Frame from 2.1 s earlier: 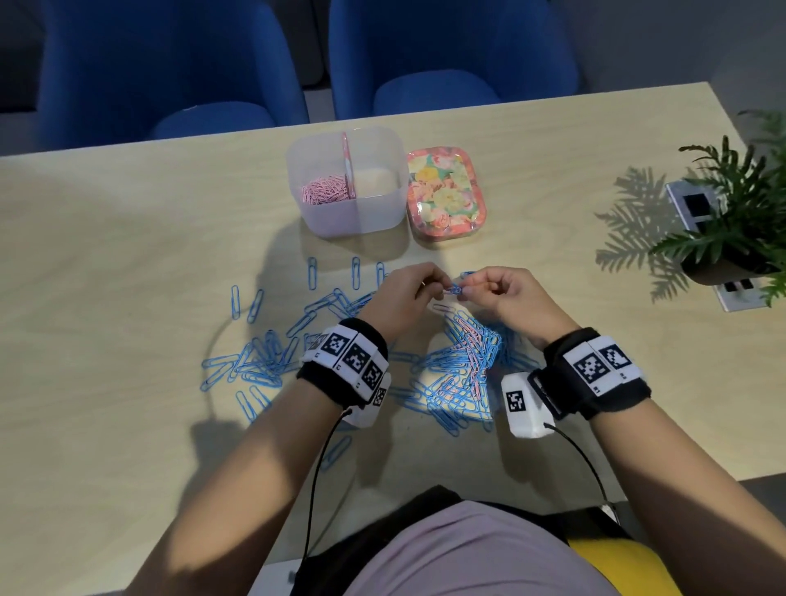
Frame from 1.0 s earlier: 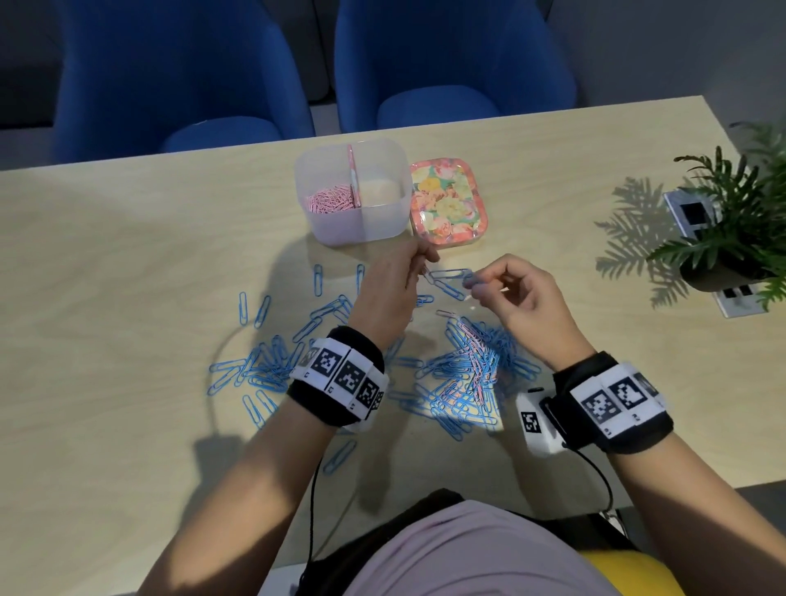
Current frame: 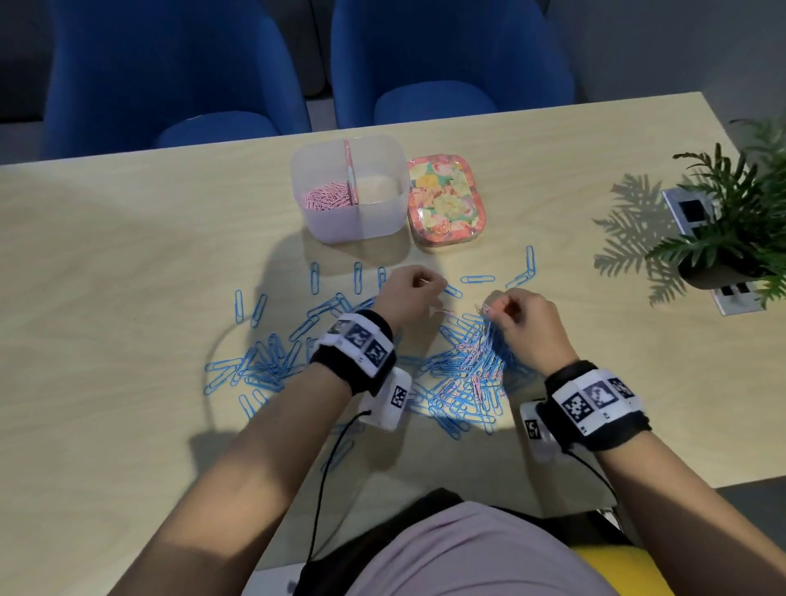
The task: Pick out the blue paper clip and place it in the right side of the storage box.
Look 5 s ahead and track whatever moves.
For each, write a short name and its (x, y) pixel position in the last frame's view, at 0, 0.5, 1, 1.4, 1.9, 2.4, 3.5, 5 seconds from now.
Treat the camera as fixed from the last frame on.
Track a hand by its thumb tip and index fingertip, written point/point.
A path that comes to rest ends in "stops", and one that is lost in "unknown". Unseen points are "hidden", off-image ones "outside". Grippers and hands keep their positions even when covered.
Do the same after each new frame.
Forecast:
left hand: (443, 280)/(443, 285) (436, 305)/(428, 307) (469, 324)/(463, 334) (462, 351)/(453, 345) (436, 321)/(451, 320) (444, 344)/(435, 344) (458, 328)/(452, 322) (494, 311)/(494, 317)
right hand: (490, 312)/(492, 317) (528, 320)/(522, 315) (479, 363)/(489, 361) (519, 337)/(530, 348) (521, 327)/(511, 317) (475, 361)/(487, 365) (536, 327)/(540, 324) (540, 298)/(539, 310)

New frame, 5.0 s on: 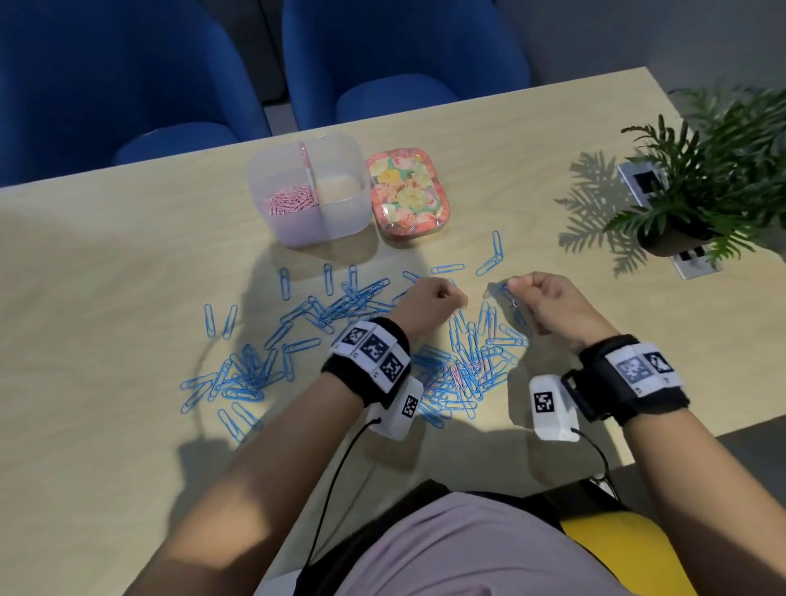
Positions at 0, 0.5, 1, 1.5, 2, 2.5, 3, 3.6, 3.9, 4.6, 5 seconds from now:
bunch of pink paper clips: hidden hidden hidden hidden (450, 238) (294, 195) hidden hidden hidden hidden hidden
left hand: (464, 298)/(465, 305) (469, 309)/(469, 292) (466, 353)/(460, 342) (460, 383)/(461, 373) (406, 296)/(409, 309) (281, 267)/(287, 280) (283, 156)/(294, 169) (422, 334)/(424, 330) (404, 330)/(410, 326) (437, 350)/(434, 350) (419, 333)/(416, 327)
right hand: (508, 281)/(508, 292) (533, 318)/(532, 309) (487, 316)/(489, 324) (507, 319)/(487, 315) (436, 231)/(421, 223) (273, 169)/(280, 168) (452, 292)/(436, 301) (483, 362)/(503, 364) (515, 352)/(518, 343) (478, 376)/(483, 375) (507, 339)/(502, 342)

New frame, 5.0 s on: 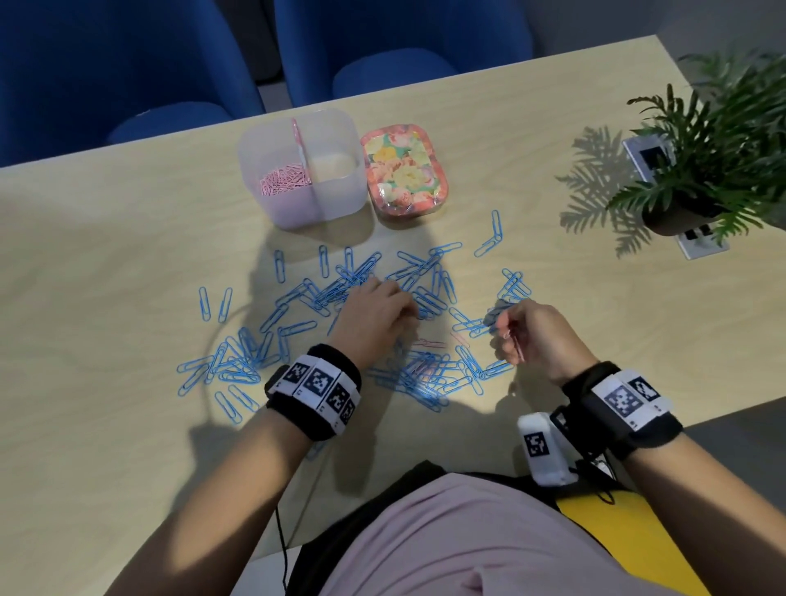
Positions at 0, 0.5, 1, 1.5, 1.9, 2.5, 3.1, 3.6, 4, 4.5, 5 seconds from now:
left hand: (415, 315)/(413, 309) (435, 334)/(428, 329) (392, 312)/(393, 322) (431, 352)/(419, 354) (390, 327)/(384, 332) (273, 144)/(297, 144) (285, 152)/(286, 137) (234, 339)/(234, 323) (283, 375)/(266, 344) (288, 326)/(252, 299) (299, 344)/(254, 325)
right hand: (505, 320)/(500, 323) (452, 325)/(466, 336) (425, 348)/(460, 355) (444, 357)/(445, 357) (444, 362)/(453, 358) (441, 363)/(451, 362) (448, 374)/(458, 364) (377, 224)/(381, 232) (243, 142)/(237, 146) (370, 306)/(349, 305) (488, 240)/(481, 234)

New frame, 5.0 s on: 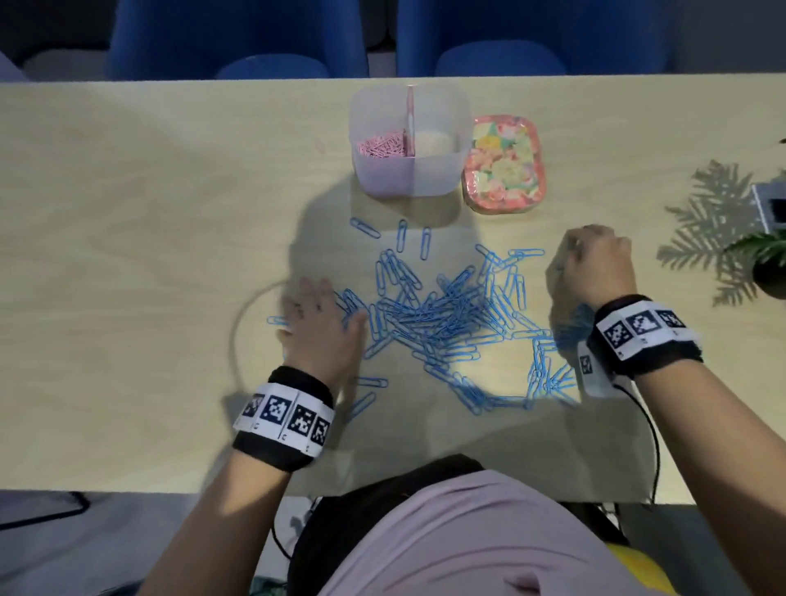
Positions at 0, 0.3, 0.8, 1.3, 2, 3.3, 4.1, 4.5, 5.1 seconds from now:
bunch of blue paper clips: hidden hidden hidden hidden hidden (460, 261) (448, 146) hidden hidden
bunch of blue paper clips: hidden hidden hidden hidden hidden (395, 285) (435, 105) hidden hidden
left hand: (362, 309)/(323, 280) (335, 188)/(329, 167) (307, 159)/(317, 161) (308, 185)/(320, 195) (381, 194)/(375, 197) (405, 290)/(407, 274) (442, 114)/(435, 99) (432, 123)/(429, 124) (417, 334)/(403, 283)
right hand: (575, 254)/(567, 246) (501, 278)/(484, 263) (566, 286)/(560, 281) (497, 306)/(490, 295) (453, 273)/(445, 259) (452, 269)/(445, 263) (473, 100)/(456, 85) (501, 194)/(481, 198) (423, 303)/(419, 305)

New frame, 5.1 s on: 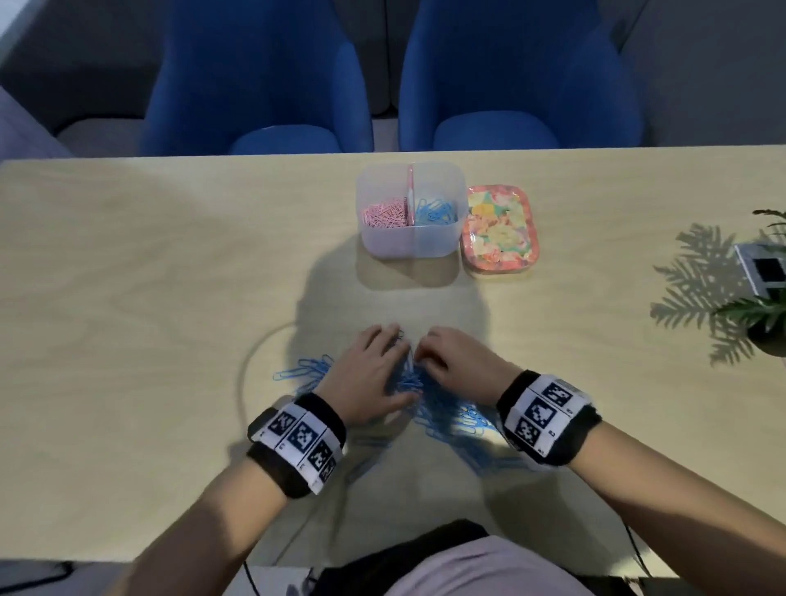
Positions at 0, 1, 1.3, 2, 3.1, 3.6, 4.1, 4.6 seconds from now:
bunch of blue paper clips: hidden (457, 299) (447, 195) hidden hidden hidden hidden hidden
bunch of blue paper clips: hidden (392, 345) (407, 292) hidden hidden hidden hidden hidden
bunch of blue paper clips: hidden hidden hidden hidden (462, 398) (447, 384) (495, 263) (438, 210)
left hand: (419, 394)/(405, 341) (397, 354)/(396, 339) (415, 299)/(416, 285) (463, 199)/(435, 184) (435, 468)/(418, 366) (433, 392)/(442, 370) (418, 367)/(427, 355) (422, 257)/(426, 243)
right hand: (425, 362)/(421, 363) (448, 296)/(451, 301) (439, 193)/(453, 195) (505, 216)/(491, 228) (493, 499)/(530, 386) (466, 393)/(452, 366) (484, 275)/(480, 263) (437, 183)/(441, 170)

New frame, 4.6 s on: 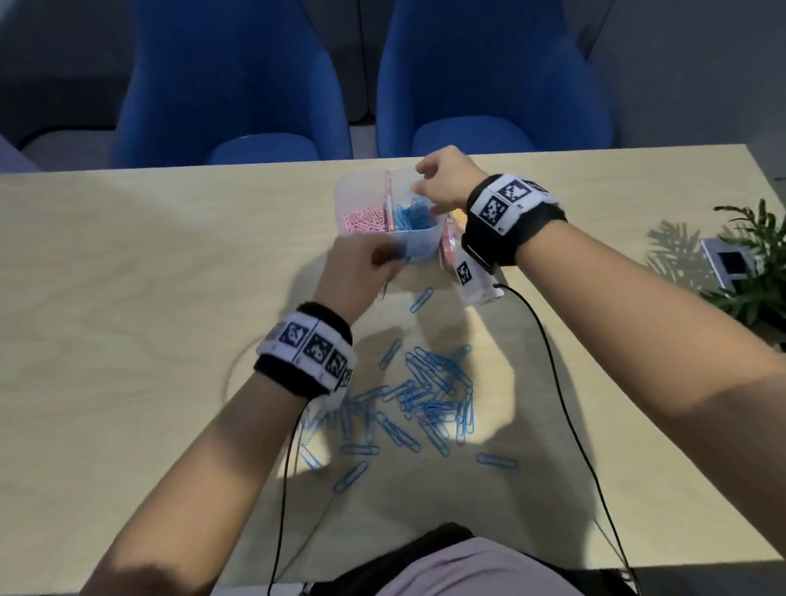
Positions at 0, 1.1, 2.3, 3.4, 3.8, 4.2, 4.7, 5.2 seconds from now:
bunch of blue paper clips: hidden hidden hidden (445, 337) (415, 179) hidden hidden hidden
bunch of blue paper clips: hidden hidden hidden (400, 367) (404, 327) (419, 203) hidden hidden
left hand: (402, 262)/(405, 248) (401, 400)/(385, 360) (427, 419)/(427, 352) (400, 372)/(401, 363) (407, 337)/(407, 325) (418, 213)/(414, 205) (432, 297)/(428, 293) (452, 442)/(438, 359)
right hand: (414, 188)/(418, 176) (423, 387)/(408, 373) (469, 353)/(459, 354) (449, 348)/(439, 335) (412, 194)/(412, 185) (459, 186)/(444, 189) (498, 481)/(501, 394) (477, 421)/(504, 356)

